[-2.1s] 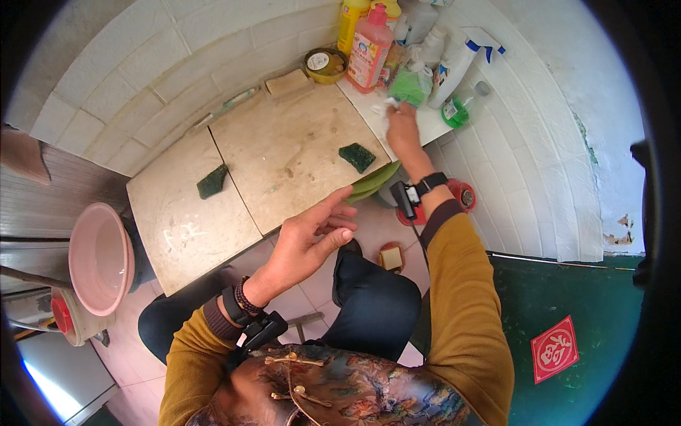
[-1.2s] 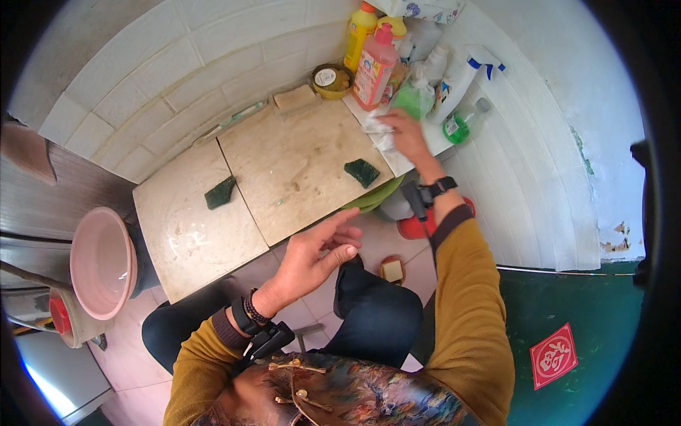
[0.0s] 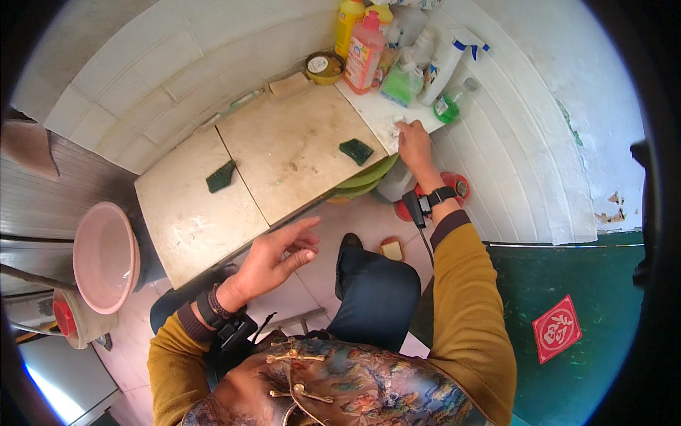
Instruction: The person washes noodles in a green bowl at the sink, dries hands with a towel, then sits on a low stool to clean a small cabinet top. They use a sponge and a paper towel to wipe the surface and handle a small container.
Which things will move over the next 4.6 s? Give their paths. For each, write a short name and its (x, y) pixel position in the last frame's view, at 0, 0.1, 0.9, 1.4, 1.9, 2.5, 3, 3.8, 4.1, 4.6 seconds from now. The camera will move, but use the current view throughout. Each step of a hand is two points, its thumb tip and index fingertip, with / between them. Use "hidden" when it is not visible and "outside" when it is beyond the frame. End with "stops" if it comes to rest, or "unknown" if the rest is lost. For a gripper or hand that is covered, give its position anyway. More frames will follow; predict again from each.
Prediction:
white paper towel: (395, 129) (389, 135) (407, 118) stops
dark green scouring pad: (356, 151) (356, 151) (351, 151) (373, 132) (375, 132) (343, 126) (327, 97) (307, 118) stops
clear rectangular soap box: (288, 85) (288, 85) (288, 85) (288, 85) (288, 85) (288, 85) (288, 85) (289, 85) (283, 85) (364, 166)
left hand: (311, 255)/(315, 219) (306, 255)/(309, 219) (266, 232)/(264, 201) (264, 236)/(262, 206) unknown
right hand: (401, 136)/(395, 123) (398, 136)/(392, 126) (376, 146)/(375, 132) (389, 127)/(386, 124) (396, 141)/(386, 125) (358, 133)/(357, 122) (331, 109)/(338, 103) (310, 97)/(304, 94) (311, 101)/(304, 96) (384, 185)/(380, 178)

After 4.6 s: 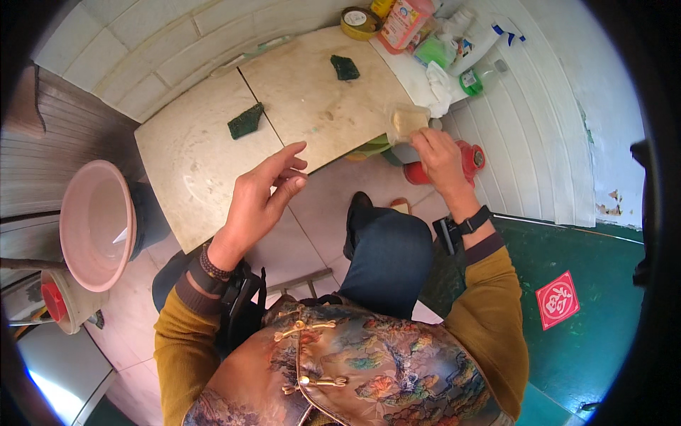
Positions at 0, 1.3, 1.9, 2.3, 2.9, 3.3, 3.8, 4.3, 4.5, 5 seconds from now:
dark green scouring pad: (344, 67) (344, 67) (344, 67) (344, 67) (344, 67) (344, 67) (344, 67) (344, 67) (344, 67) (382, 56)
clear rectangular soap box: (408, 122) (342, 194) hidden hidden hidden hidden hidden hidden hidden hidden
round bowl with yellow soap and jar: (360, 22) (360, 22) (360, 22) (360, 22) (360, 22) (359, 22) (321, 40) (268, 118) (258, 119) (257, 116)
left hand: (302, 182)/(302, 147) (261, 211)/(261, 186) (260, 180)/(264, 157) (252, 163)/(256, 144) (271, 154)/(271, 135) unknown
right hand: (417, 145)/(416, 137) (359, 206)/(362, 207) (305, 166)/(300, 158) (290, 164)/(286, 145) (368, 71)/(370, 70) (366, 41)/(366, 35) (345, 67)/(336, 60) (305, 148)/(298, 142) (330, 91)/(326, 75) (371, 67)/(373, 55)

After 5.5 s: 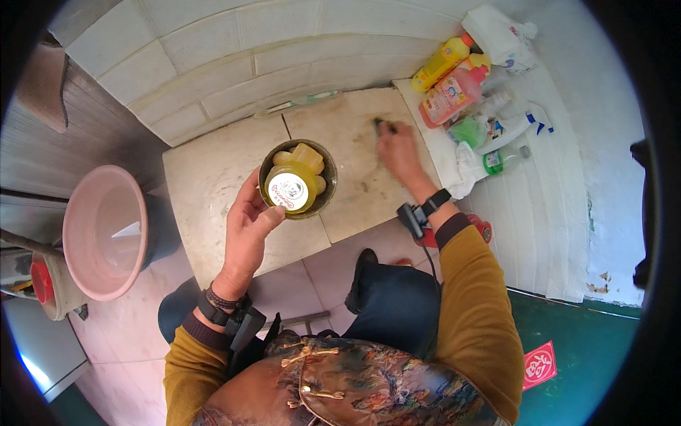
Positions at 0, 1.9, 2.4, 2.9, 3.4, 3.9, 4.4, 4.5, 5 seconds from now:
dark green scouring pad: (382, 126) (392, 100) (392, 91) (413, 113) (400, 87) (398, 133) (361, 113) (352, 129) (385, 88)
right hand: (389, 136)/(386, 123) (394, 116)/(393, 104) (397, 110)/(396, 99) (407, 128)/(414, 122) (400, 97)/(403, 93) (402, 145)/(400, 132) (369, 123)/(367, 112) (364, 127)/(363, 115) (381, 102)/(380, 91)

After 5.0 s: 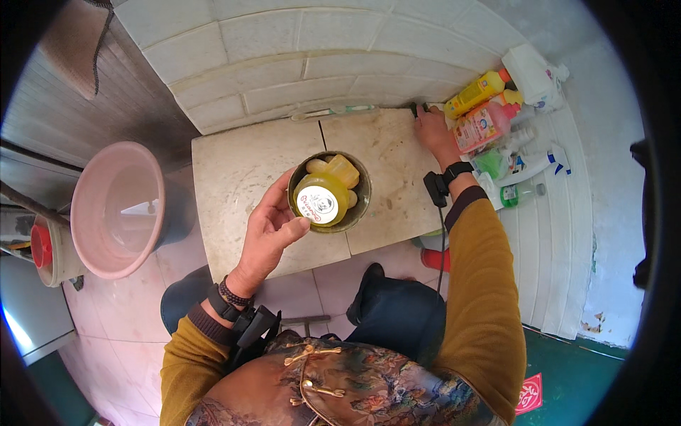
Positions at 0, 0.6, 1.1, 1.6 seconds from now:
dark green scouring pad: (417, 109) (419, 160) (397, 165) (418, 190)
round bowl with yellow soap and jar: (330, 192) (333, 195) (340, 201) (340, 201)
left hand: (308, 220)/(297, 168) (308, 225)/(300, 173) (317, 226)/(311, 178) (316, 227)/(312, 179)
right hand: (412, 123)/(412, 111) (416, 174)/(415, 160) (411, 176)/(411, 170) (419, 203)/(421, 193)

